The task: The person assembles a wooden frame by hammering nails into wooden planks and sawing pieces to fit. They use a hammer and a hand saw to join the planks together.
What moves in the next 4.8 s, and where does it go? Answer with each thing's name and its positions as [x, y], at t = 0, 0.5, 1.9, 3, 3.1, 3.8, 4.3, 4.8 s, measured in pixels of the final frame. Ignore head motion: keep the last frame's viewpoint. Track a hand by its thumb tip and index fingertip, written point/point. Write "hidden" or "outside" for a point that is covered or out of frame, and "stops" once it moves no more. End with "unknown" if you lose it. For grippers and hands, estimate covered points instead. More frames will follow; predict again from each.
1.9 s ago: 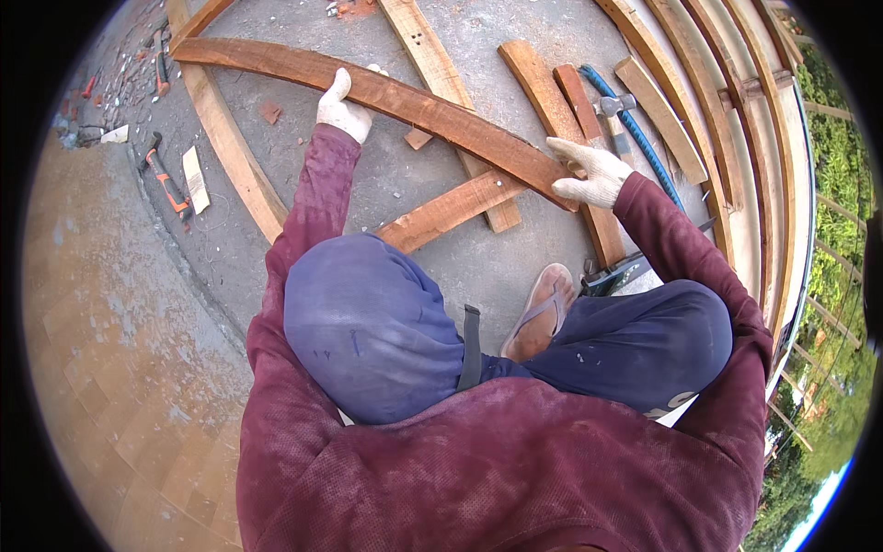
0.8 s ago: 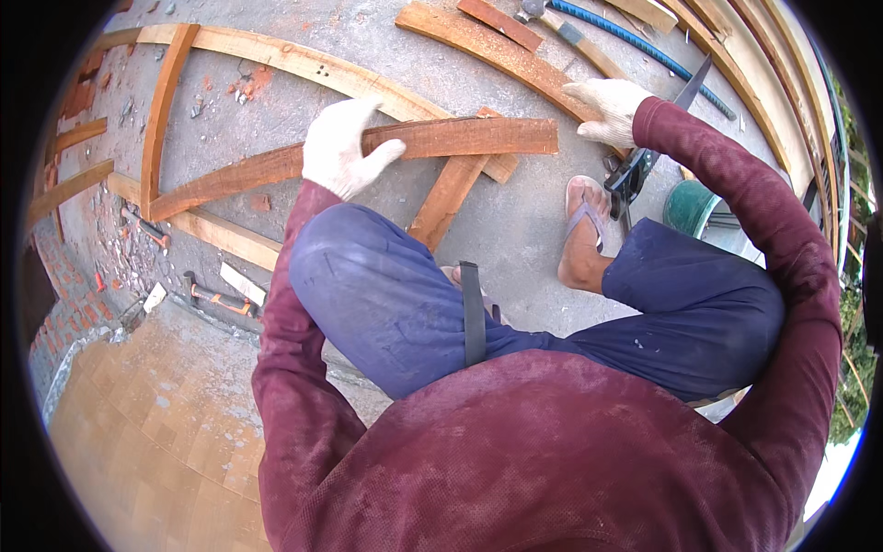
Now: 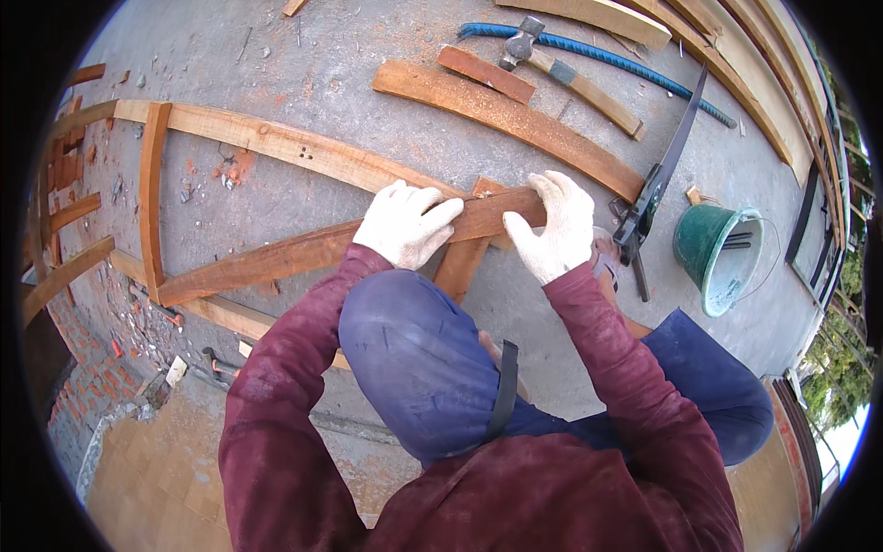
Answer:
long reddish-brown wooden plank: [356, 239] [343, 250] [357, 241] [324, 200] stops
left hand: [445, 232]/[452, 202] [462, 212]/[431, 202] [442, 200]/[425, 202] [409, 180]/[396, 143] [398, 173]/[389, 142] [296, 258]/[282, 248] [296, 265]/[294, 248] [359, 216]/[344, 194]
right hand: [517, 219]/[535, 185] [483, 214]/[510, 179] [573, 116]/[560, 110] [671, 110]/[649, 86] [733, 106]/[720, 82] [705, 204]/[704, 200] [703, 182]/[694, 170] [764, 272]/[764, 258]

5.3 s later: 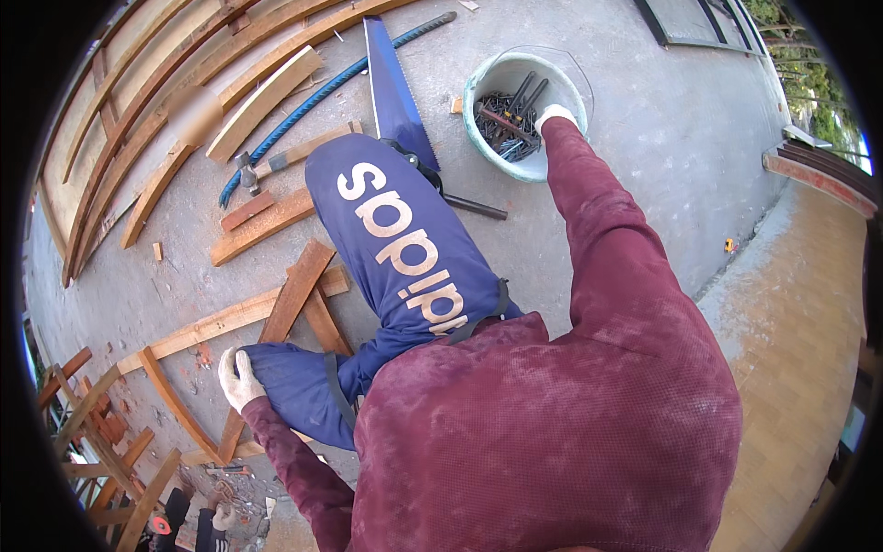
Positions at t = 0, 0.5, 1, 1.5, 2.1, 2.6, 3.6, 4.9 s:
short reddish wood block: [247, 211] [247, 211] [247, 211] [247, 211] [247, 211] [247, 211] [251, 209] [292, 297]
left hand: [240, 353]/[233, 350] [242, 349]/[234, 346] [242, 349]/[233, 346] [241, 354]/[233, 350] [238, 354]/[231, 352] [247, 347]/[237, 346] [247, 377]/[232, 369] [276, 285]/[274, 278]
right hand: [541, 124]/[545, 120] [543, 119]/[546, 124] [526, 101]/[516, 107] [541, 101]/[532, 100] [537, 161]/[525, 159] [531, 160]/[526, 159] [272, 214]/[265, 195] [351, 369]/[361, 370]

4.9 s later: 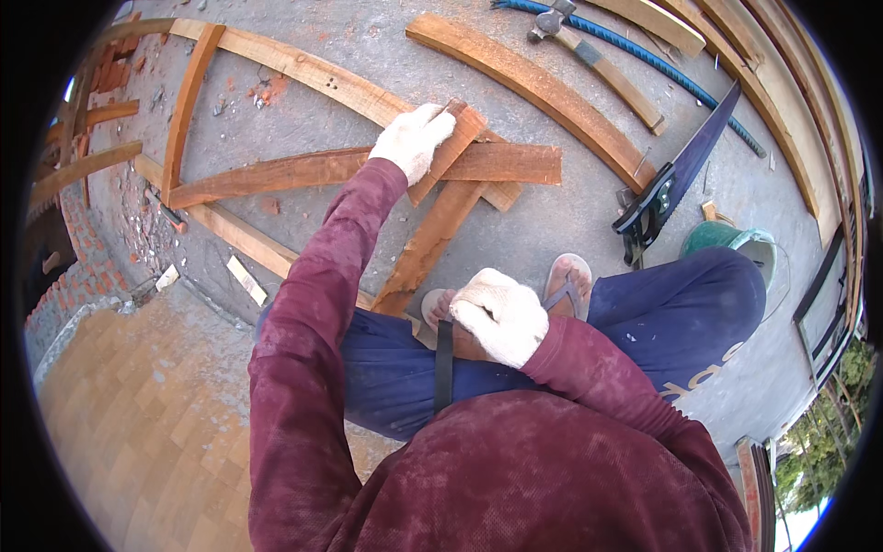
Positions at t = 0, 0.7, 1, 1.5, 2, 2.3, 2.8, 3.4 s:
short reddish wood block: [448, 152] [462, 153] [461, 152] [459, 153] [474, 138] [469, 140] [473, 143] [478, 143]
thin metal nail: hidden hidden [445, 309] [469, 259] [479, 173] [469, 174] stops
left hand: [450, 123]/[445, 112] [454, 129]/[460, 120] [457, 131]/[455, 117] [464, 129]/[447, 126] [461, 130]/[459, 117] [465, 128]/[462, 115] [467, 123]/[461, 115] [467, 134]/[469, 118]
right hand: [463, 308]/[461, 312] [457, 313]/[462, 320] [454, 312]/[462, 311] [491, 269]/[490, 259] [489, 174]/[502, 171] [480, 167]/[491, 160] [481, 176]/[486, 168] [483, 173]/[496, 167]

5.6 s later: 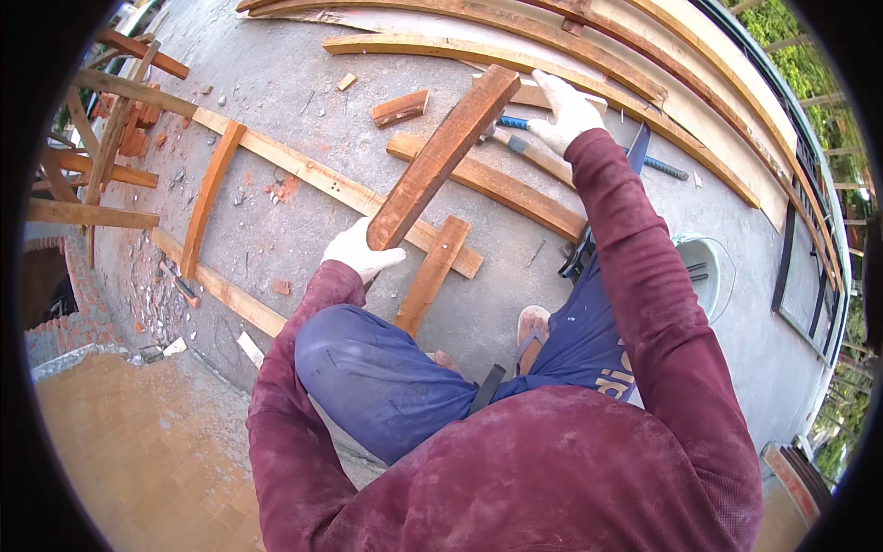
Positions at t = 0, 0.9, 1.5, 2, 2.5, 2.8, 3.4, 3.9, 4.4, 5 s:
long reddish-brown wooden plank: [430, 168] [354, 240] [357, 238] [355, 202] [350, 192] [350, 189] stops
hand saw with blue blade and black handle: [631, 163] [632, 179] [682, 98] [360, 188] [376, 211] [380, 211] [382, 213] [362, 202] [398, 218] [349, 194]
left hand: [402, 255]/[375, 226] [353, 282]/[347, 295] [308, 274]/[326, 276] [317, 197]/[333, 215] [326, 190]/[342, 219] stops
right hand: [533, 120]/[534, 74] [621, 273]/[625, 269] [705, 240]/[701, 217] [436, 253]/[434, 226] [446, 262]/[439, 238] [454, 260]/[432, 222] [451, 252]/[428, 223] [428, 246]/[406, 209] [471, 252]/[439, 222] [422, 234]/[400, 197]

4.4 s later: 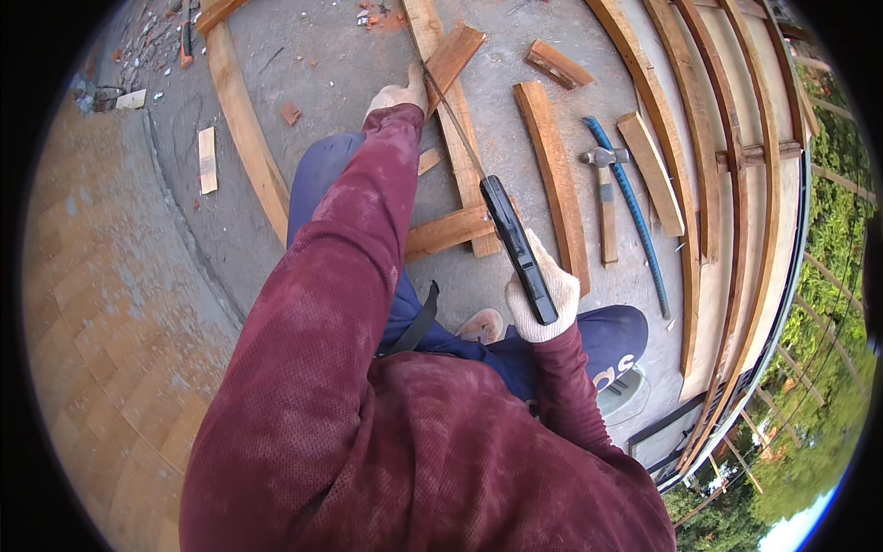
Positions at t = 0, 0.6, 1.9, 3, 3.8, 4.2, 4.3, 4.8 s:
long reddish-brown wooden plank: [435, 86] [439, 81] [434, 85] [436, 86] [429, 92] [430, 97] [420, 99] [421, 100]
hand saw with blue blade and black handle: [486, 179] [463, 113] [481, 161] [460, 114] [472, 144] [461, 123] [460, 141] [478, 165]
right hand: [518, 270]/[521, 224] [491, 213]/[503, 161] [510, 264]/[519, 214] [486, 210]/[497, 159] [501, 249]/[509, 204] [492, 233]/[501, 181] [496, 248]/[505, 196] [512, 263]/[517, 216]

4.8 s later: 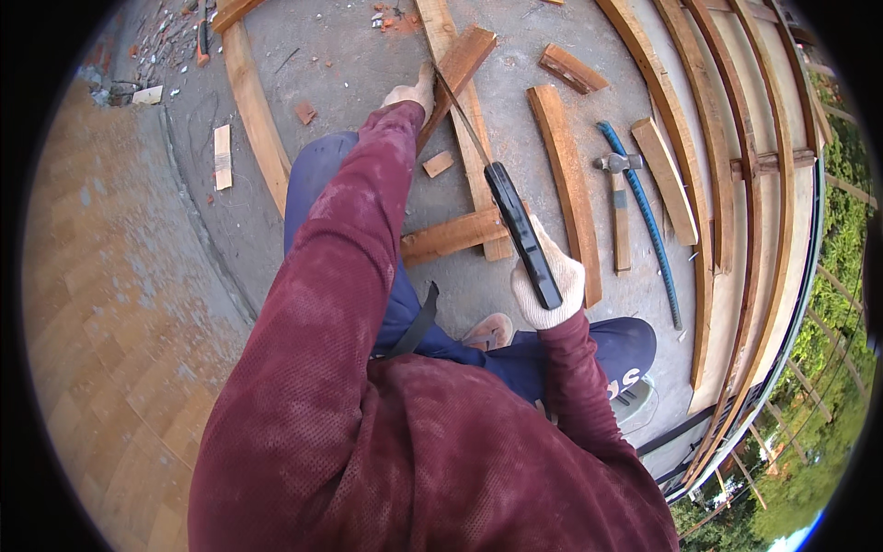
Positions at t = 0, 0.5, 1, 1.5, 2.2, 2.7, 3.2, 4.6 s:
hand saw with blue blade and black handle: [491, 168] [500, 179] [509, 203] [513, 206] [481, 120] [473, 116] [475, 121] [493, 144]
left hand: [428, 63]/[409, 97] [425, 66]/[410, 98] [430, 63]/[414, 98] [430, 65]/[412, 99] [431, 60]/[411, 93] [432, 60]/[414, 96] [431, 65]/[418, 100] [411, 89]/[406, 117]
right hand: [523, 268]/[529, 220] [528, 276]/[534, 230] [531, 287]/[536, 245] [539, 286]/[538, 245] [515, 221]/[520, 180] [513, 222]/[519, 179] [514, 233]/[523, 185] [524, 243]/[529, 198]

